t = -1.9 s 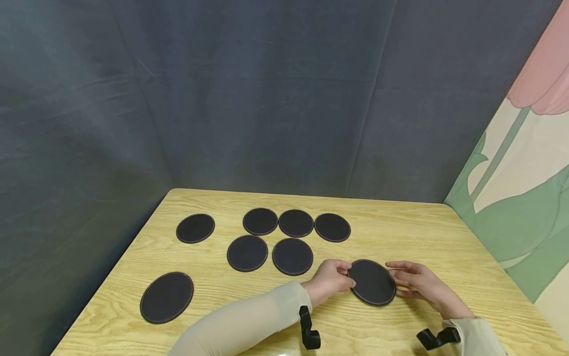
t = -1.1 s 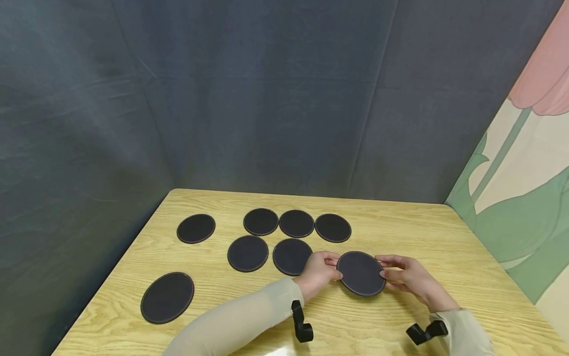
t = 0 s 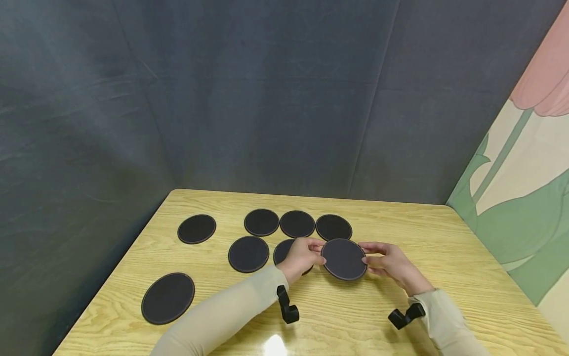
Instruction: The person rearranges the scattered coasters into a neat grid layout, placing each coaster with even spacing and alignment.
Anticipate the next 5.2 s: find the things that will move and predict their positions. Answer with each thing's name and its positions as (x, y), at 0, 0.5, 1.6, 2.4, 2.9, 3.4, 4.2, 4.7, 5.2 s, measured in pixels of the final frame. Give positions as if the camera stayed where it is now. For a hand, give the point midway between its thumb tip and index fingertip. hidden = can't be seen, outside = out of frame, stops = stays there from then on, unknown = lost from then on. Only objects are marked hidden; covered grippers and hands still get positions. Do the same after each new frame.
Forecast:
left hand: (333, 254) (329, 253) (328, 255) (329, 256) (329, 256) (328, 257) (330, 254) (326, 242) (298, 226)
right hand: (367, 253) (361, 254) (360, 256) (360, 258) (360, 259) (360, 260) (362, 257) (353, 241) (325, 231)

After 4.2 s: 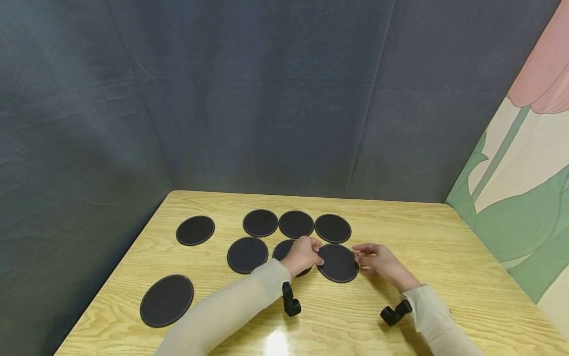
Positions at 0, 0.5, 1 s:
left hand: (330, 254) (326, 242) (297, 226)
right hand: (361, 256) (352, 240) (324, 231)

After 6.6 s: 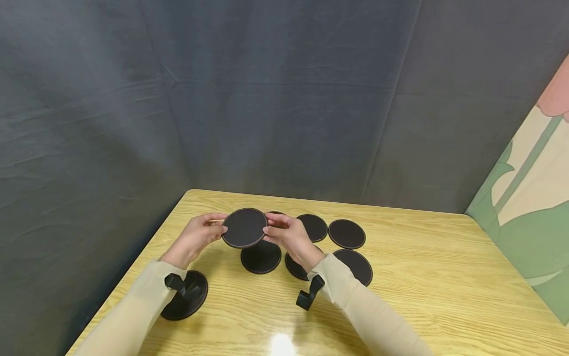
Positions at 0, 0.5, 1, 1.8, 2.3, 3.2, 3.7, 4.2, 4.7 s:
round black coaster: (244, 227) (252, 243) (259, 266) (256, 288) (252, 294) (251, 298) stops
left hand: (233, 222) (239, 237) (247, 258) (245, 280) (242, 286) (240, 290) stops
right hand: (271, 223) (279, 240) (285, 263) (282, 286) (278, 291) (278, 296) stops

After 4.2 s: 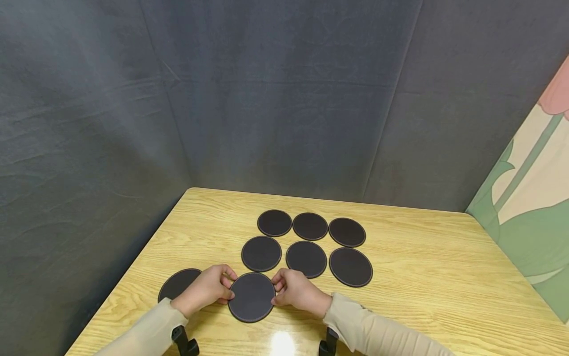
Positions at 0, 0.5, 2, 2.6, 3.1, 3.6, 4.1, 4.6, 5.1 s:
round black coaster: (182, 292) (182, 292) (182, 292) (182, 292) (182, 292) (182, 292) (185, 292) (187, 291) (193, 285)
left hand: (241, 290) (240, 290) (197, 256) (170, 275) (171, 282) (173, 286) (173, 291) (176, 289) (182, 284)
right hand: (279, 296) (280, 296) (237, 254) (212, 262) (206, 269) (203, 274) (203, 276) (206, 278) (213, 273)

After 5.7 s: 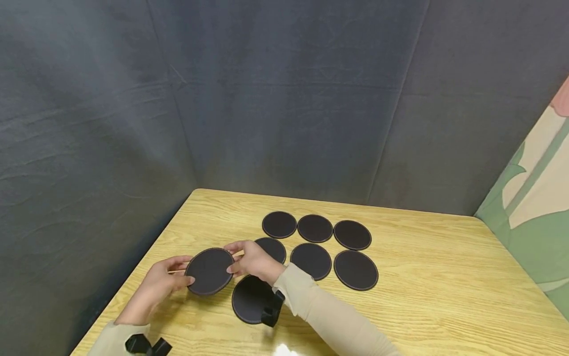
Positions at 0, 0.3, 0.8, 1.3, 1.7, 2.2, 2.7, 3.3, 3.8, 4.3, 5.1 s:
round black coaster: (210, 271) (228, 263) (255, 257) (275, 260) (288, 267) (297, 278) (302, 294) (304, 303) stops
left hand: (200, 268) (218, 259) (245, 253) (265, 255) (278, 260) (288, 271) (293, 285) (296, 296) stops
right hand: (231, 261) (249, 252) (277, 248) (298, 252) (310, 260) (320, 273) (324, 290) (326, 301) stops

